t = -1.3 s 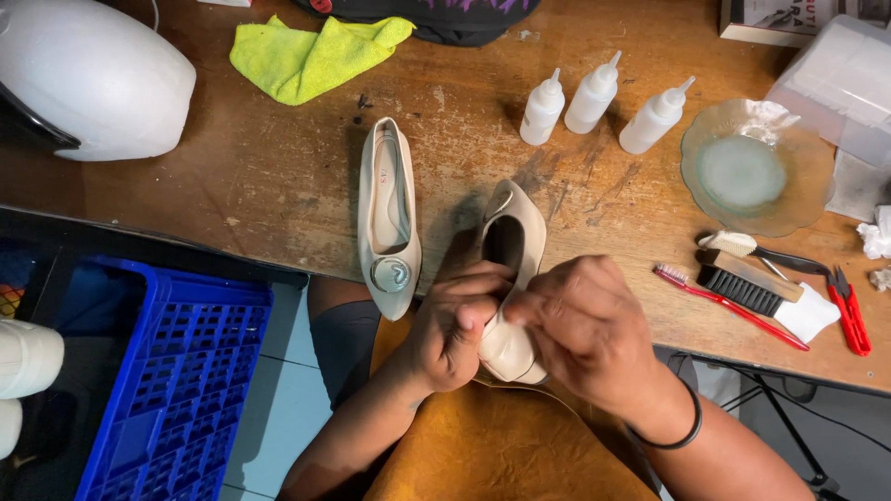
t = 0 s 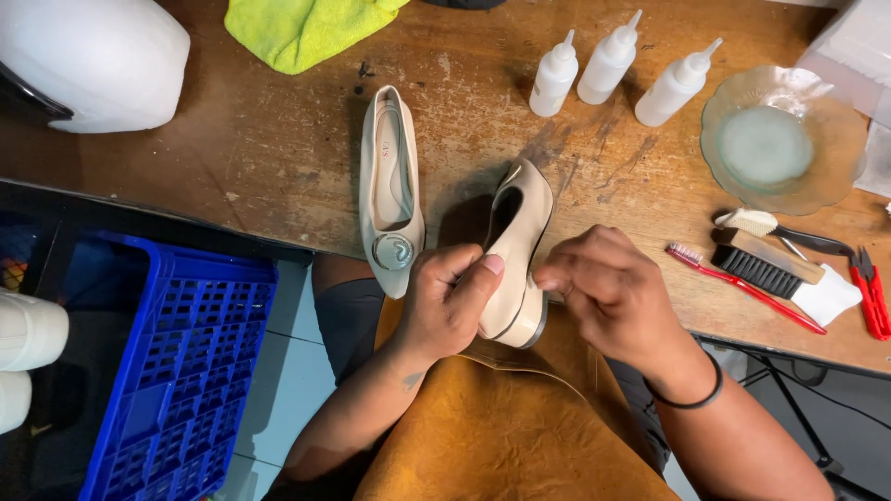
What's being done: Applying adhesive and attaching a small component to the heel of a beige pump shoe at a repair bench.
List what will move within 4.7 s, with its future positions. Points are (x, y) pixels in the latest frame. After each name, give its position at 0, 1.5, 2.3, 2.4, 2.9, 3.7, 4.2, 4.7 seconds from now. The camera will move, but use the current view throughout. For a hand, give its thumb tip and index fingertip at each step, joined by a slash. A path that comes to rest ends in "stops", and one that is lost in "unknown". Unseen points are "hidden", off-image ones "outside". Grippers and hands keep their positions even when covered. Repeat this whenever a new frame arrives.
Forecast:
beige pump shoe with round ornament: (515, 253) (513, 264) (524, 253) (522, 255) (516, 259) (488, 265) (515, 273) (516, 274)
small white cotton wad: (535, 277) (539, 251) (507, 280) (510, 278) (552, 211) (486, 305) (537, 243) hidden
left hand: (493, 258)/(474, 301) (492, 301)/(459, 321) (515, 331)/(471, 329) (517, 331)/(472, 330) (499, 316)/(462, 320) (466, 291)/(490, 243) (487, 322)/(523, 244) (495, 323)/(530, 247)
right hand: (541, 279)/(537, 291) (549, 249)/(546, 257) (515, 269)/(523, 281) (515, 268)/(524, 281) (556, 211)/(558, 221) (488, 292)/(496, 300) (533, 254)/(541, 257) (518, 264)/(531, 272)

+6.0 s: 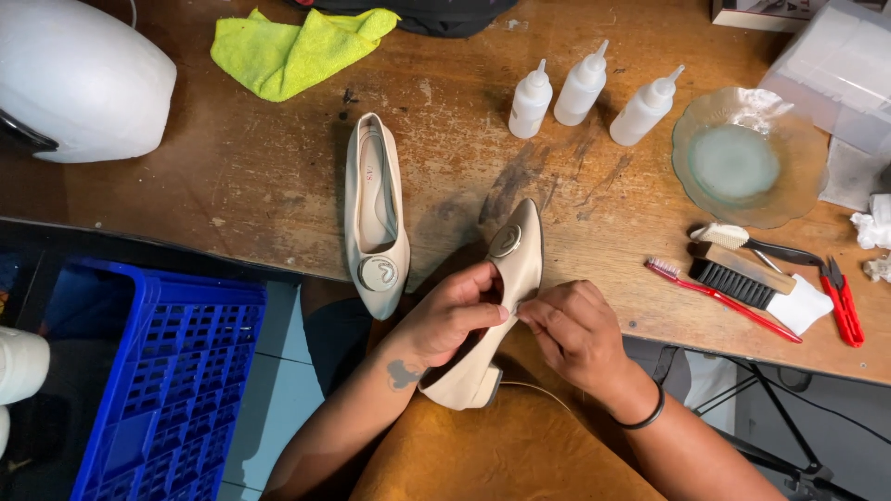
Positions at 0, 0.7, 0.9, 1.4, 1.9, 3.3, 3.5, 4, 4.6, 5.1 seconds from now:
beige pump shoe with round ornament: (507, 299) (513, 294) (512, 291) (509, 278) (501, 274) (505, 259) (504, 257) (503, 260) (507, 261) (513, 267)
small white cotton wad: (517, 309) (542, 258) (532, 268) (523, 275) (558, 290) (524, 255) (522, 255) (535, 260) (534, 259) (547, 238)
left hand: (510, 313)/(520, 289) (513, 321)/(524, 298) (519, 318)/(522, 300) (527, 316)/(511, 310) (532, 330)/(546, 282) (516, 254)/(531, 253) (505, 251)/(534, 243) (502, 262)/(530, 241) (500, 264)/(497, 270) (513, 264)/(515, 273)
right hand: (526, 306)/(525, 303) (542, 259)/(543, 263) (530, 272)/(535, 273) (529, 270)/(537, 277) (571, 292)/(574, 293) (531, 258)/(536, 258) (529, 260)/(533, 259) (541, 260)/(546, 260) (542, 255)/(545, 263) (557, 239)/(553, 242)

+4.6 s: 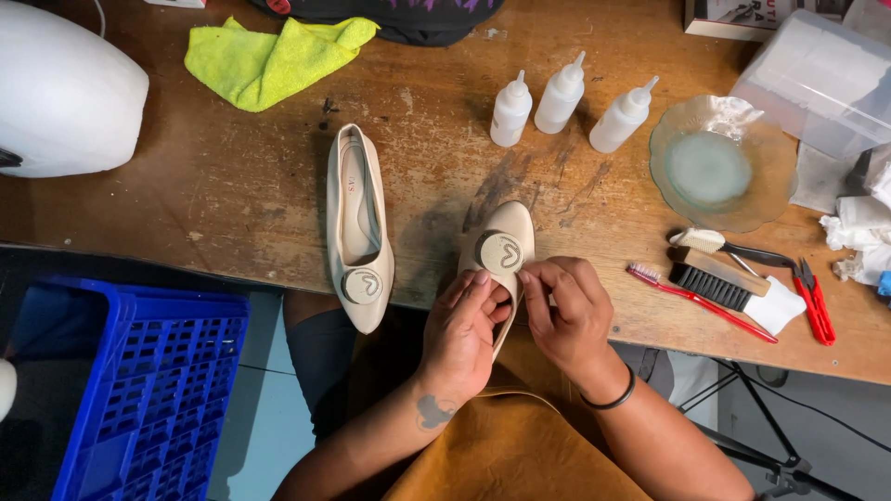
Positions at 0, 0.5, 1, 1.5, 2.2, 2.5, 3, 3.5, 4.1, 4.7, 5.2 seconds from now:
beige pump shoe with round ornament: (493, 273) (498, 280) (498, 282) (496, 278) (494, 273) (493, 277) (482, 285) (480, 279) (475, 263) (477, 267) (477, 276)
small white cotton wad: (519, 271) (532, 251) (533, 247) (536, 243) (540, 238) (525, 225) (510, 249) (500, 260) (489, 265) (494, 268) (525, 255)
left hand: (486, 276)/(483, 282) (498, 277)/(500, 286) (504, 279)/(512, 282) (506, 281)/(515, 278) (491, 282)/(495, 295) (488, 272)/(486, 287) (460, 257)/(459, 252) (458, 254)/(460, 249) (470, 254)/(480, 247) (460, 267)/(495, 246) (458, 273)/(473, 266)
right hand: (527, 267)/(530, 276) (541, 253)/(537, 255) (539, 250)/(544, 253) (532, 239)/(534, 239) (546, 239)/(546, 243) (537, 224)/(535, 233) (507, 252)/(513, 254) (502, 263)/(505, 260) (499, 262)/(501, 266) (501, 266)/(507, 277) (533, 258)/(529, 263)

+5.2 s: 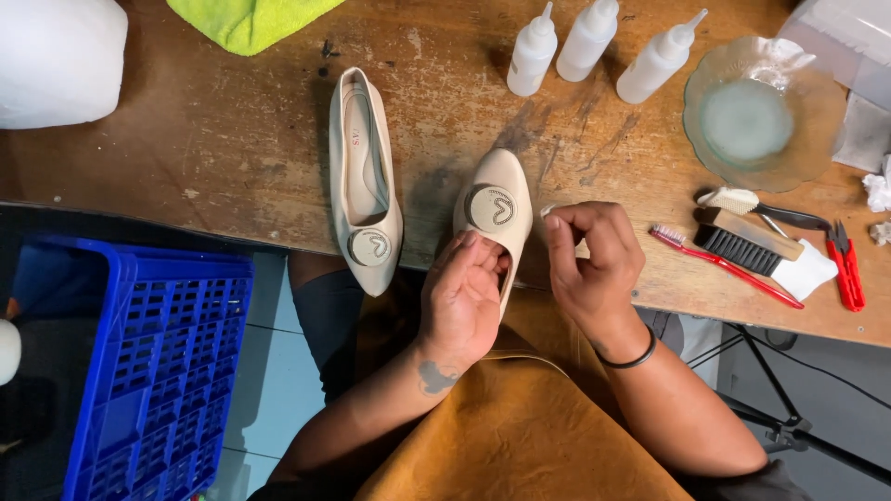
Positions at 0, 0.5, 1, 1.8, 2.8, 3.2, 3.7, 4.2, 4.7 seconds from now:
beige pump shoe with round ornament: (493, 234) (496, 240) (500, 243) (514, 252) (514, 243) (513, 242) (510, 236) (500, 234) (499, 236)
small white cotton wad: (546, 212) (521, 224) (517, 234) (538, 233) (544, 264) (555, 244) (533, 252) (539, 237) (537, 240)
left hand: (472, 231)/(489, 223) (474, 228)/(480, 232) (476, 224)/(479, 224) (487, 232)/(498, 231) (482, 218)/(496, 214) (483, 224)/(494, 240) (479, 221)/(490, 237) (471, 219)/(483, 229) (461, 208)/(477, 217)
right hand: (554, 215)/(549, 220) (523, 229)/(521, 223) (523, 247)/(515, 234) (548, 239)/(548, 233) (554, 260)/(554, 263) (562, 252)/(561, 251) (551, 253)/(545, 252) (557, 237)/(555, 239) (546, 242)/(539, 250)

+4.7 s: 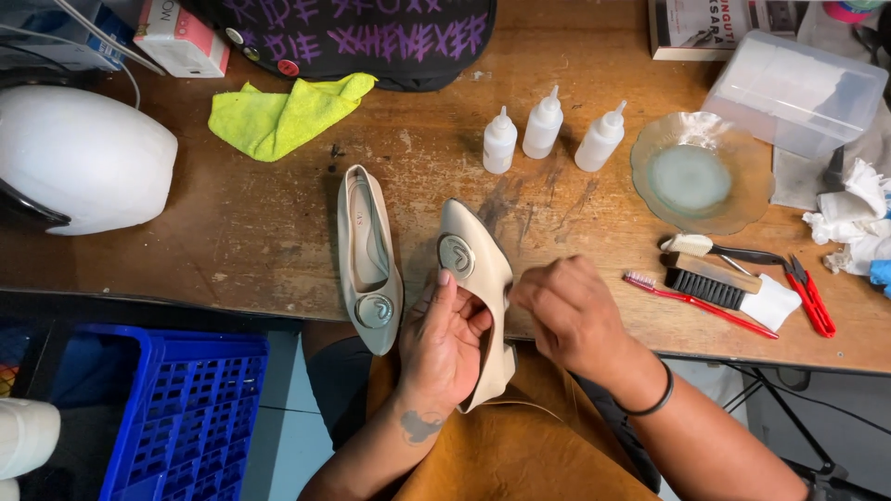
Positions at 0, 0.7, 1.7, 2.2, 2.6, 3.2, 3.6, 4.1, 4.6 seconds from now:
beige pump shoe with round ornament: (483, 292) (480, 272) (485, 226) (486, 227) (476, 225) (486, 234) (488, 243) (471, 250) (472, 254)
small white cotton wad: (510, 291) (519, 319) (500, 224) (509, 235) (499, 244) (502, 213) (497, 216) (561, 227) (489, 261)
left hand: (448, 271)/(462, 277) (440, 252)/(452, 261) (444, 181)/(479, 178) (444, 192)/(477, 178) (430, 199)/(458, 176) (443, 207)/(473, 194) (443, 207)/(468, 205) (419, 204)/(449, 196) (426, 205)/(457, 195)
right hand: (516, 292)/(513, 300) (536, 311)/(526, 316) (519, 223)/(512, 226) (535, 238)/(527, 234) (519, 251)/(522, 246) (525, 230)/(539, 236) (515, 229)/(526, 237) (573, 233)/(571, 240) (509, 245)/(494, 259)

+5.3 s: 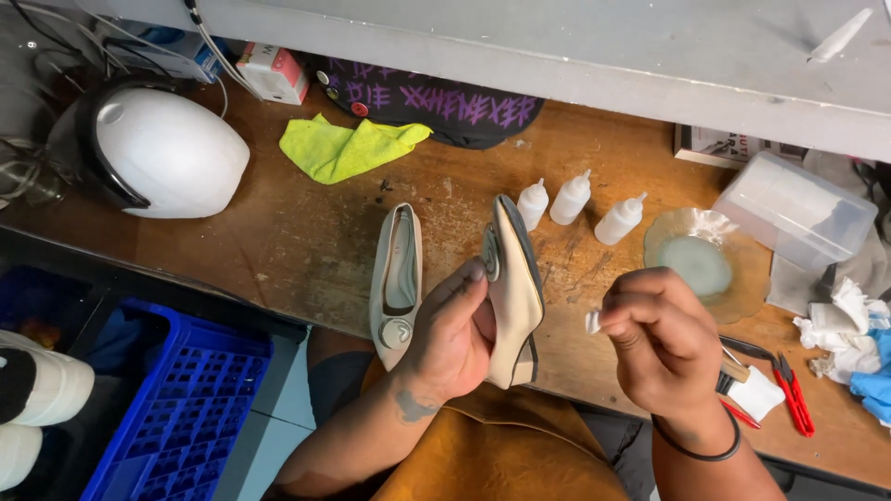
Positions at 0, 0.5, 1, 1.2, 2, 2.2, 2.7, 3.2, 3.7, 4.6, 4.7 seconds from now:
beige pump shoe with round ornament: (512, 292) (526, 299) (517, 293) (514, 287) (506, 288) (494, 275) (512, 302) (513, 333) (526, 368) (550, 349) (552, 333)
small white cotton wad: (593, 321) (560, 293) (553, 279) (547, 308) (579, 298) (583, 305) (578, 337) (550, 340) (572, 311) (586, 232) (596, 230)
left hand: (482, 274)/(505, 265) (502, 299)/(526, 291) (500, 300)/(524, 279) (491, 293)/(514, 279) (510, 309)/(519, 313) (498, 308)/(517, 300) (496, 314)/(472, 337) (496, 378)/(460, 360) (460, 497)/(451, 430) (546, 461)/(519, 422) (553, 442)/(523, 404)
right hand: (606, 320)/(593, 329) (602, 291)/(578, 292) (568, 292)/(577, 297) (559, 316)/(570, 324) (592, 311)/(597, 312) (602, 314)/(599, 316) (602, 336)/(590, 344) (590, 340)/(558, 344) (613, 295)/(589, 305) (590, 234)/(587, 233) (598, 236)/(596, 237)

